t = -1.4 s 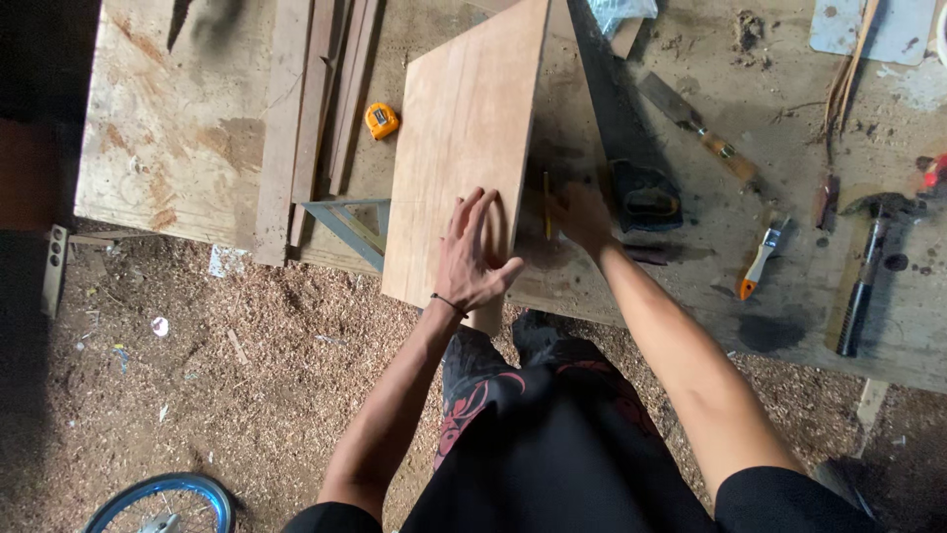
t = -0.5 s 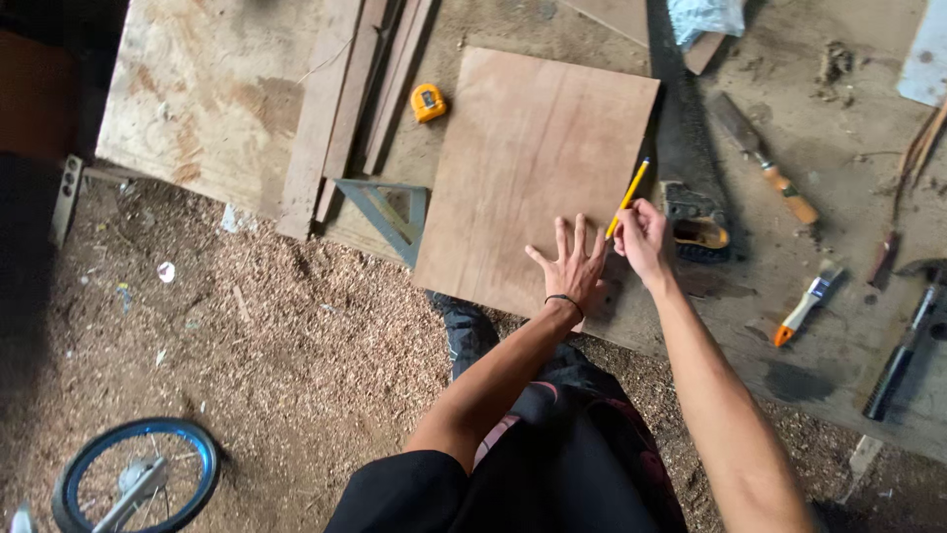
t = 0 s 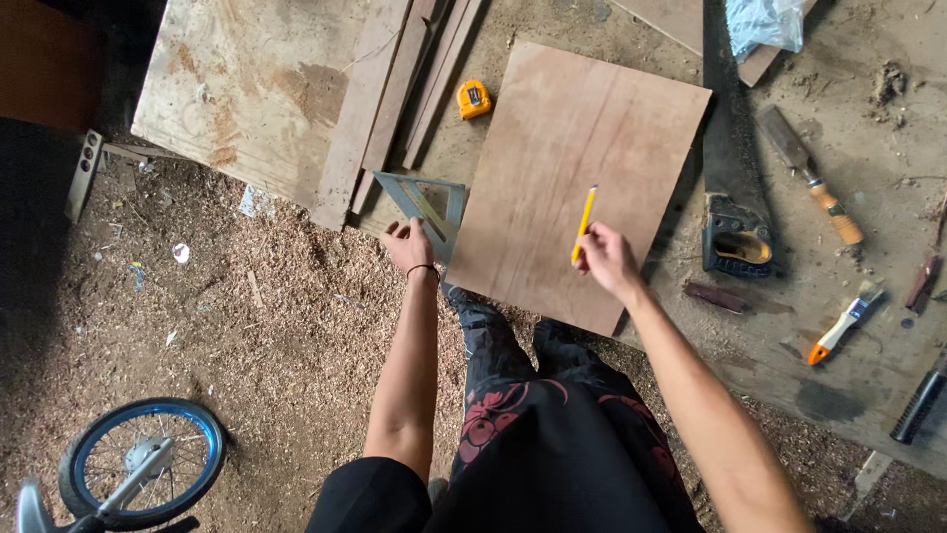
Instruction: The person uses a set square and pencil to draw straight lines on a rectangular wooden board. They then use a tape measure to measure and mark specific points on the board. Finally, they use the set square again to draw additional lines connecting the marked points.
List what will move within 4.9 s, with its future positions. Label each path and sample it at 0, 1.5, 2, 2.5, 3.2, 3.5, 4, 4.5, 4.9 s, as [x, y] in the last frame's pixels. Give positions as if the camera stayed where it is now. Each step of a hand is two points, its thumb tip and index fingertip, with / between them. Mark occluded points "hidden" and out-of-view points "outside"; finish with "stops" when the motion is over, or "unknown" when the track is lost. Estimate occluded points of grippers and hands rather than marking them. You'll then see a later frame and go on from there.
yellow pencil: [584, 224] [618, 207] [624, 205] [638, 193] [584, 182] [523, 167] [489, 197] [495, 208] [517, 211]
grey metal triangular set square: [431, 207] [530, 239] [568, 235] [574, 242] [538, 215] [484, 213] [414, 234] [415, 240] [439, 232]
left hand: [418, 217]/[398, 222] [505, 231]/[510, 225] [537, 232]/[542, 228] [533, 248]/[533, 244] [482, 220]/[474, 210] [455, 211]/[447, 198] [417, 235]/[414, 242] [419, 244]/[417, 216] [434, 233]/[436, 210]
right hand: [582, 237]/[579, 243] [612, 222]/[604, 220] [597, 239]/[620, 235] [603, 224]/[626, 220] [565, 220]/[582, 208] [524, 213]/[541, 198] [502, 231]/[521, 222] [496, 235]/[519, 236] [514, 236]/[539, 239]

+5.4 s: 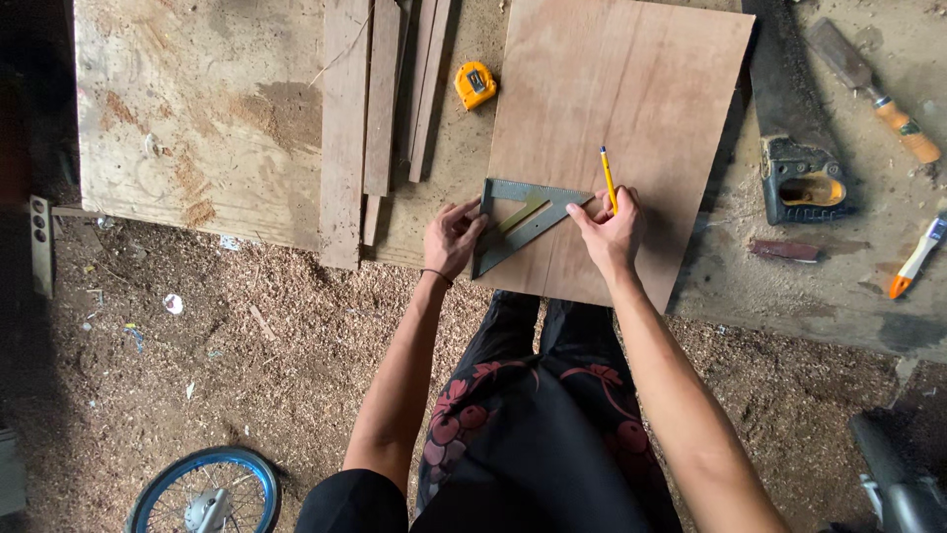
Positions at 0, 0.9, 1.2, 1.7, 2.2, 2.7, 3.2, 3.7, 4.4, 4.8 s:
yellow pencil: [610, 181] [611, 178] [608, 179] [601, 184] [600, 184] [600, 185] [602, 187] [587, 181] [585, 164] [589, 151]
grey metal triangular set square: [518, 216] [522, 211] [520, 211] [516, 211] [516, 210] [518, 211] [515, 219] [506, 232] [552, 247] [564, 239]
left hand: [485, 220]/[480, 198] [487, 214]/[480, 196] [501, 224]/[475, 192] [522, 245]/[472, 186] [524, 246]/[472, 184] [518, 233]/[479, 186] [482, 204]/[481, 191] [469, 227]/[461, 203] [527, 270]/[505, 264] [540, 267]/[527, 263]
right hand: [569, 207]/[599, 203] [572, 202]/[601, 197] [570, 203]/[600, 199] [564, 204]/[594, 200] [563, 204]/[594, 201] [566, 206]/[595, 202] [568, 208]/[599, 203] [554, 212]/[596, 207] [563, 199]/[597, 183] [573, 191]/[602, 173]

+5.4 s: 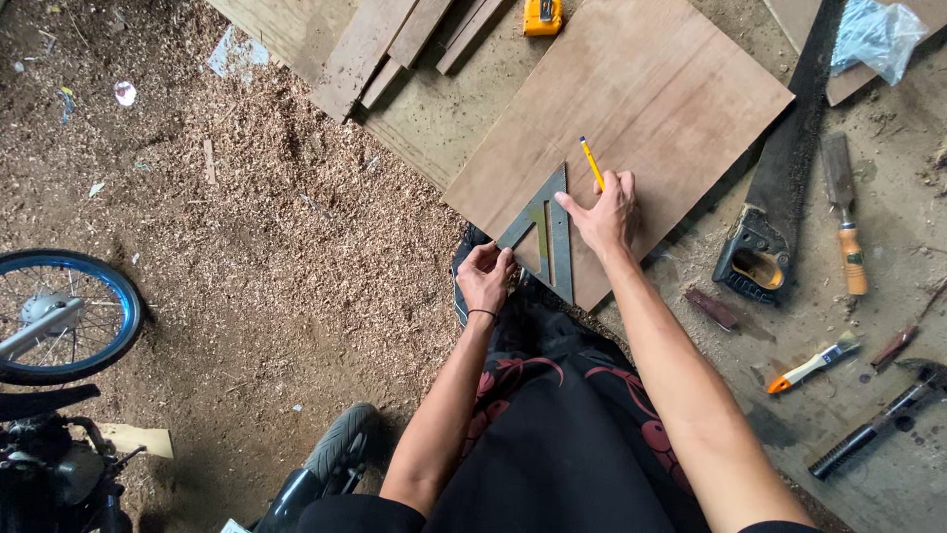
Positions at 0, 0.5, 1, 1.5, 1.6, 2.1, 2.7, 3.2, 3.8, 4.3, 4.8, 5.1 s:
yellow pencil: [593, 166] [594, 165] [595, 165] [590, 168] [588, 168] [592, 167] [599, 162] [596, 159] [605, 123] [608, 139] [614, 152] [614, 152]
grey metal triangular set square: [543, 231] [542, 232] [540, 235] [536, 233] [536, 232] [540, 231] [553, 219] [557, 209] [558, 201] [556, 203] [560, 226] [566, 240]
left hand: [506, 249]/[501, 245] [507, 251]/[499, 244] [505, 254]/[497, 245] [502, 253]/[494, 244] [503, 253]/[494, 244] [504, 250]/[487, 239] [544, 242]/[542, 205] [546, 245]/[543, 197] [548, 245]/[547, 193] [559, 237]/[545, 190] [593, 241]/[595, 195] [716, 254]/[745, 212]
right hand: [559, 196]/[600, 193] [559, 197]/[599, 192] [559, 198]/[598, 194] [557, 198]/[596, 195] [557, 198]/[596, 195] [558, 199]/[598, 195] [557, 194]/[601, 191] [569, 181]/[601, 188] [562, 152]/[606, 154] [607, 153]/[624, 148] [816, 248]/[865, 227] [809, 255]/[853, 237]

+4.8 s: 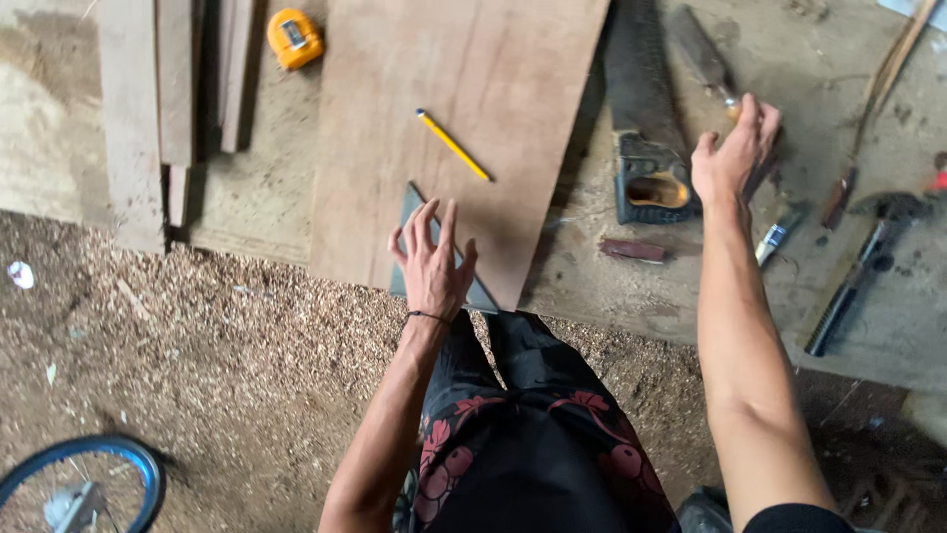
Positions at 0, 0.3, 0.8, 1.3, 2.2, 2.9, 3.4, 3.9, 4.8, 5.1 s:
wooden-handled chisel: [721, 86] [721, 86] [689, 92] [660, 154] [416, 285] [409, 285] [407, 297] [399, 299] [392, 244] [363, 233]
left hand: [476, 244]/[454, 202] [600, 201]/[607, 150] [685, 150]/[699, 101] [510, 222]/[512, 208] [420, 247]/[392, 227] [422, 248]/[395, 230] [424, 247]/[396, 229] [423, 247]/[396, 229] [457, 258]/[389, 221] [453, 256]/[397, 221]
right hand: [709, 136]/[745, 97] [708, 143]/[740, 109] [687, 144]/[708, 128] [641, 204]/[662, 192] [459, 303]/[448, 267] [459, 297]/[451, 258] [465, 296]/[457, 258] [467, 293]/[459, 252] [480, 221]/[483, 197] [447, 227]/[449, 216]

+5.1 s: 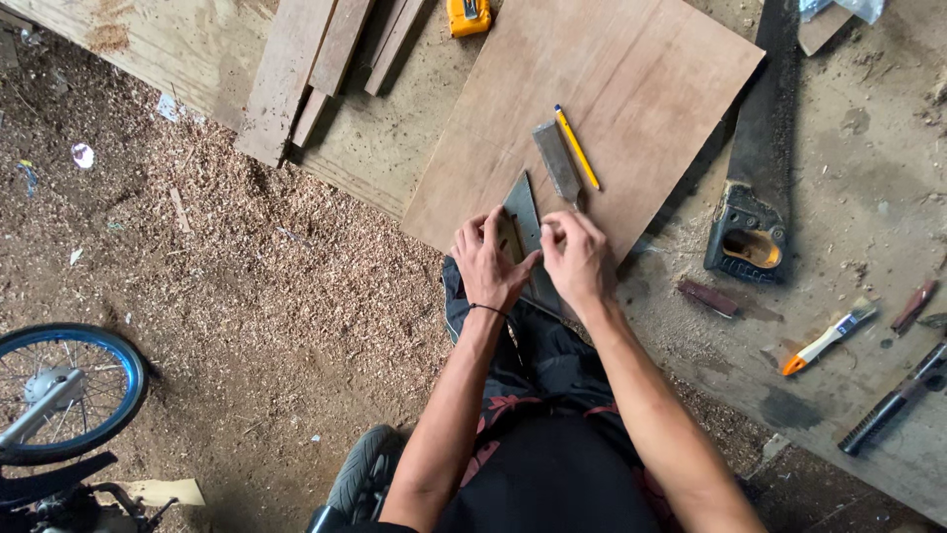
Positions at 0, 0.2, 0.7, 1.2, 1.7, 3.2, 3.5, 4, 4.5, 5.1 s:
grey metal triangular set square: [521, 240] [522, 240] [528, 243] [526, 251] [512, 245] [638, 136] stops
orange tape measure: [469, 15] [469, 15] [469, 15] [469, 15] [469, 15] [459, 91] [471, 170] [481, 231] [504, 235] [513, 226]
left hand: [537, 257]/[500, 208] [539, 260]/[506, 209] [547, 261]/[509, 209] [505, 265]/[479, 246] [481, 268]/[473, 267] [430, 91]/[440, 66] [444, 175]/[463, 137] [474, 245]/[473, 208] [497, 260]/[485, 245] [506, 271]/[495, 273]
right hand: [546, 227]/[552, 217] [528, 204]/[540, 191] [534, 178]/[565, 183] [538, 234]/[557, 232] [521, 235]/[540, 228] [582, 160]/[589, 140] [494, 188]/[500, 165] [494, 208]/[485, 209] [498, 228]/[501, 206] [513, 217]/[516, 201]

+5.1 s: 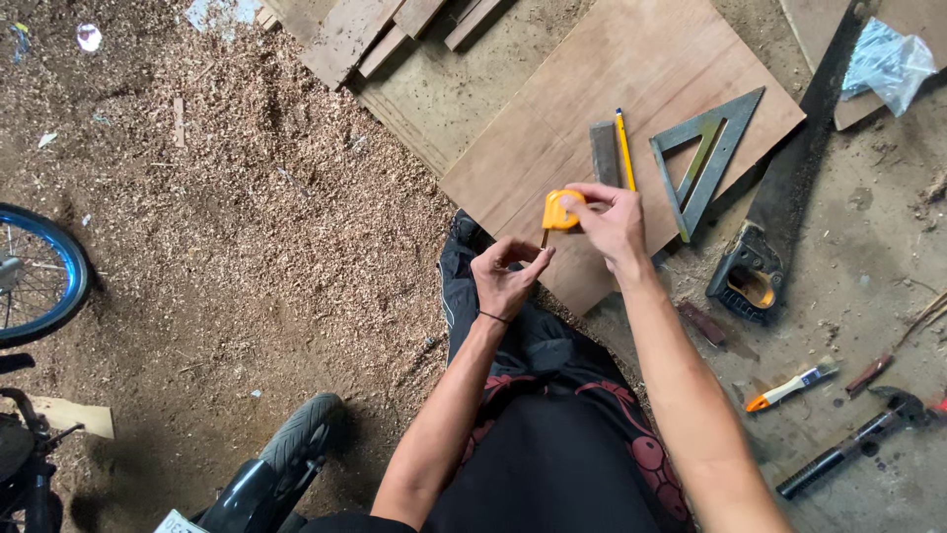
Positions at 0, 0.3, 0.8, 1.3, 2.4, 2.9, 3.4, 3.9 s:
orange tape measure: [562, 209] [574, 211] [556, 205] [561, 193] [608, 137] [594, 133] [594, 135] [605, 169]
left hand: [546, 250]/[534, 250] [519, 252]/[513, 250] [500, 248]/[500, 246] [492, 247]/[492, 245] [490, 248]/[481, 238] stops
right hand: [565, 200]/[567, 188] [577, 193]/[573, 182] [537, 217]/[548, 197] [542, 203]/[558, 179] [592, 145]/[603, 125] [580, 155]/[593, 129] [582, 149]/[595, 128] [599, 200]/[609, 156]

